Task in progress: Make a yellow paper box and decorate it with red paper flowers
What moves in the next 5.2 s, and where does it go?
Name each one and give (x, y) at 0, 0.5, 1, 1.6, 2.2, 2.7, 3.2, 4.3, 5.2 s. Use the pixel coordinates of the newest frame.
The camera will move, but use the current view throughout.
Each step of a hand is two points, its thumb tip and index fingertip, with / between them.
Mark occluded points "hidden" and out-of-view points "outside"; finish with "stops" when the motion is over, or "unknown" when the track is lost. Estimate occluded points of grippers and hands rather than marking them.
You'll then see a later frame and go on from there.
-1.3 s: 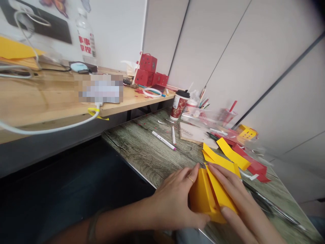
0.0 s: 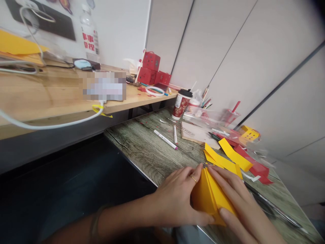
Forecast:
yellow paper box: (211, 196) (211, 196) (211, 196) (211, 195) (213, 197) (219, 202) (233, 223) (246, 214) (244, 222)
left hand: (220, 224)/(205, 164) (220, 226)/(206, 165) (217, 224)/(205, 165) (217, 226)/(205, 165) (222, 228)/(204, 165) (215, 229)/(206, 166) (212, 243)/(224, 178) (202, 209)/(238, 192) (208, 215)/(238, 187)
right hand: (218, 208)/(208, 174) (218, 207)/(207, 174) (218, 209)/(207, 175) (216, 209)/(206, 175) (220, 217)/(208, 192) (279, 231)/(236, 220) (219, 190)/(213, 187) (275, 236)/(279, 222) (263, 215)/(262, 213)

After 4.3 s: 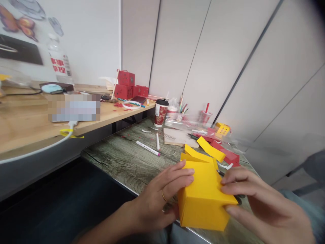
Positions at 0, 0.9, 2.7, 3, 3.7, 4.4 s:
yellow paper box: (204, 195) (203, 202) (198, 188) (198, 181) (192, 182) (197, 175)
left hand: (178, 204)/(193, 179) (182, 207)/(194, 175) (196, 228)/(183, 160) (194, 215)/(176, 156) (183, 200)/(187, 164) (170, 180)/(189, 188)
right hand: (223, 206)/(222, 194) (214, 192)/(213, 191) unknown

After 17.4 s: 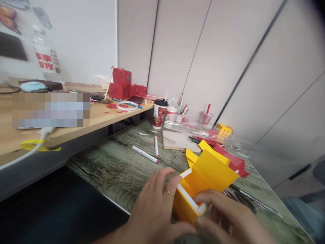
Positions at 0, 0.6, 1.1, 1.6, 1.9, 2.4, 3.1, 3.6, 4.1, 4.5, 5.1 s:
white tape backing strip: (202, 208) (201, 208) (200, 209) (200, 200) (194, 196) (196, 194) hidden hidden hidden hidden (193, 168)
left hand: (195, 229)/(182, 177) (192, 213)/(195, 205) (192, 216)/(193, 203) (205, 232)/(195, 198) (184, 201)/(191, 196) (193, 198)/(202, 196) (199, 196)/(199, 192) (199, 196)/(199, 192) (199, 197)/(200, 193) (198, 197)/(199, 195) (188, 155)/(190, 159)

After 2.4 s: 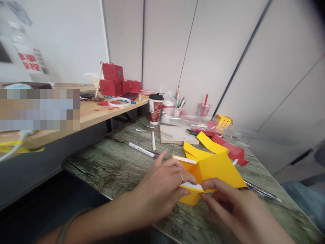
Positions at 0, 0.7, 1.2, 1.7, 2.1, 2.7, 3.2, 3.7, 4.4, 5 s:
yellow paper box: (202, 179) (199, 173) (200, 174) (199, 174) (199, 174) (200, 182) hidden hidden (212, 177) (206, 172)
white tape backing strip: (192, 186) hidden hidden hidden hidden (187, 160) (234, 132) hidden hidden hidden
left hand: (189, 190)/(198, 187) (193, 188)/(194, 184) (193, 187)/(195, 183) (193, 188)/(195, 185) (193, 188)/(195, 186) (182, 147)/(184, 151) (232, 132)/(229, 131) (231, 136)/(233, 135) (204, 198)/(207, 193) (205, 195)/(205, 188)
right hand: (203, 198)/(199, 196) (197, 190)/(193, 195) (200, 192)/(196, 203) (200, 188)/(192, 198) (200, 186)/(189, 191) (208, 194)/(213, 206) unknown

